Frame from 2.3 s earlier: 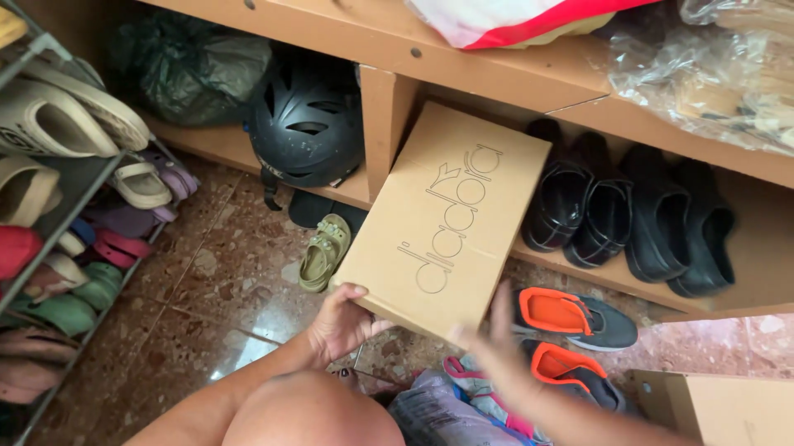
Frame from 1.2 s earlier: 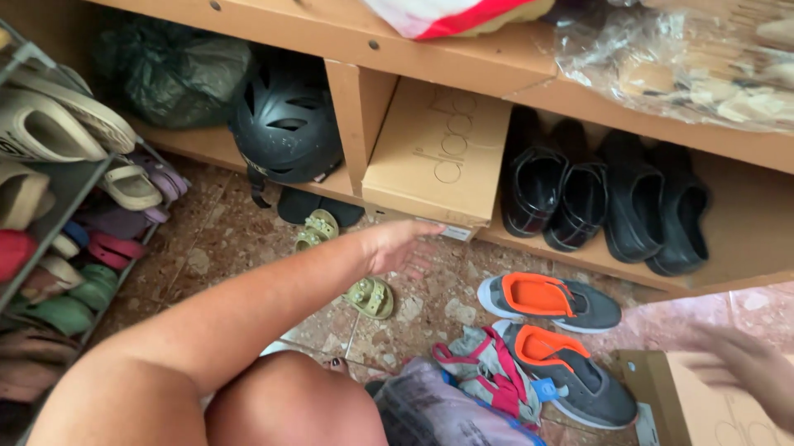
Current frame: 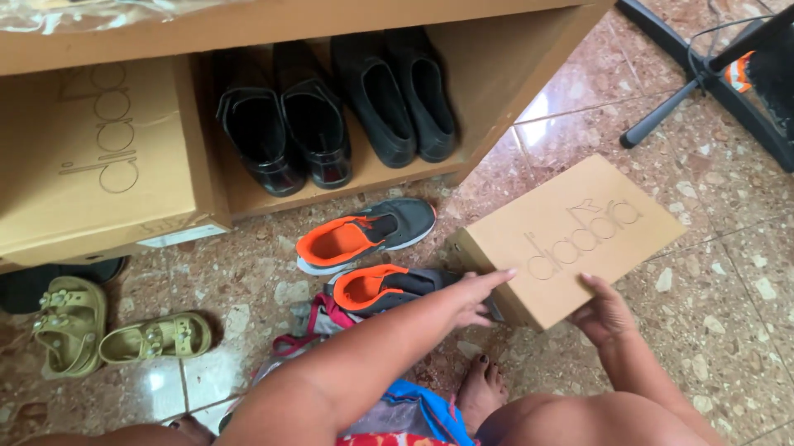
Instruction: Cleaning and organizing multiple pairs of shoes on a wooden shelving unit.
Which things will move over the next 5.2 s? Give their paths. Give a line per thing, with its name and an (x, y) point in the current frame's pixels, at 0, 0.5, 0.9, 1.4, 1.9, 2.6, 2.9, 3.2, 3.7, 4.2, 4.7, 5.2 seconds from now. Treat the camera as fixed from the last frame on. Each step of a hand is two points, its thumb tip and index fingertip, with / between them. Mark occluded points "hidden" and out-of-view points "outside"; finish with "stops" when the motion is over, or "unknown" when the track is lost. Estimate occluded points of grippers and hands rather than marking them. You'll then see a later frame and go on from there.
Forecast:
tan Diadora shoebox: (568, 242) (580, 233) (557, 224) (553, 245) (382, 256) (261, 277) (192, 257) (184, 260) (213, 290) (222, 280) (176, 298) (197, 289)
pink and grey cloth: (316, 328) (316, 328) (316, 328) (316, 328) (316, 328) (315, 351) (260, 361) (258, 372) outside outside stops
left hand: (513, 272)/(491, 277) (504, 263)/(469, 267) (462, 240)/(463, 243) (461, 267)/(460, 260) (215, 246)/(235, 235) (97, 279)/(112, 271) outside outside/(0, 220) outside/(47, 267) (22, 273)/(61, 249) outside (66, 340)/(76, 323)
right hand: (581, 275)/(572, 267) (608, 283)/(600, 264) (587, 264)/(554, 252) (530, 301)/(520, 288) (381, 314)/(371, 334) (228, 370)/(243, 348) (282, 369)/(283, 340) (311, 369)/(319, 351) (396, 268)/(405, 269) (325, 229)/(355, 248) (268, 273)/(327, 251) (241, 378)/(214, 310)

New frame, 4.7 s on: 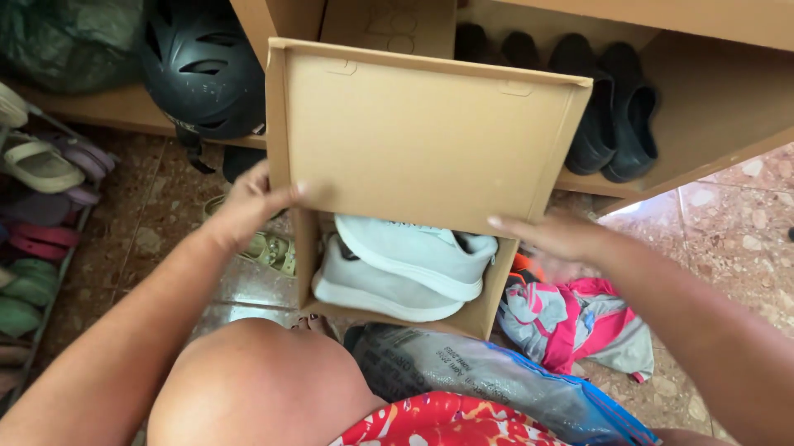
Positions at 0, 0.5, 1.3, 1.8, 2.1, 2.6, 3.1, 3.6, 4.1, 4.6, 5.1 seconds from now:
tan Diadora shoebox: (416, 217) (414, 217) (305, 190) (319, 195) (333, 200) (215, 219) (184, 234) (207, 241) stops
white lace-up sneaker: (416, 253) (414, 247) (415, 268) (524, 215) stops
white lace-up sneaker: (382, 287) (382, 287) (382, 287) (382, 287) (324, 273) (353, 253) (453, 204) (461, 210) (474, 217) (470, 212) (457, 197)
pink and grey cloth: (574, 325) (574, 325) (574, 325) (574, 325) (574, 325) (574, 325) (574, 325) (574, 325) (574, 325) (595, 316) (673, 284)
left hand: (305, 186)/(300, 163) (321, 221)/(320, 213) (177, 173)/(182, 168) (190, 176)/(199, 181) (204, 194)/(215, 199) (94, 255)/(104, 265) (104, 281)/(45, 295) (391, 105)/(397, 173) (474, 149)/(482, 173) (471, 180)/(462, 178) (476, 153)/(481, 129)
right hand: (494, 221)/(521, 225) (433, 299)/(429, 238) (484, 294)/(459, 210) (502, 279)/(507, 278) (323, 278)/(293, 261) (391, 287)/(375, 264) (482, 235)/(487, 202) (515, 247)/(507, 219) (561, 273)/(557, 264) (534, 345)/(555, 308) (647, 234)/(607, 226)

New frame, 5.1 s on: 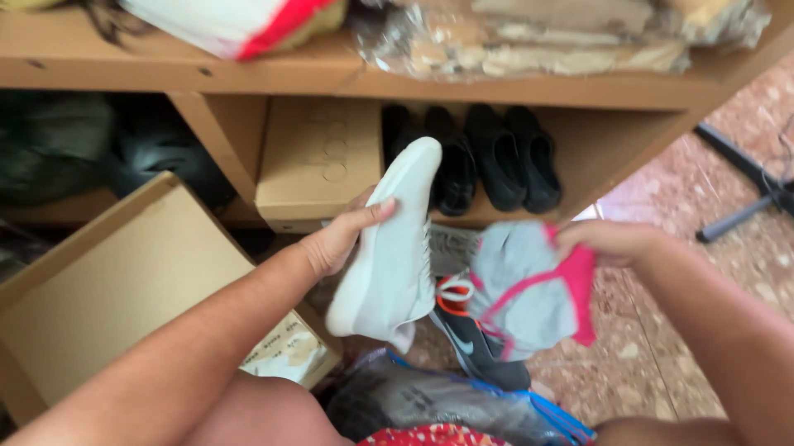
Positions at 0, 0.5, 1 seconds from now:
white lace-up sneaker: (391, 245) (352, 276) (327, 229)
pink and grey cloth: (531, 291) (432, 156) (450, 183)
left hand: (396, 209)/(407, 187) (361, 148)/(403, 142) (294, 128)/(380, 153)
right hand: (558, 255)/(530, 252) (419, 130)/(490, 68) (457, 160)/(467, 117)

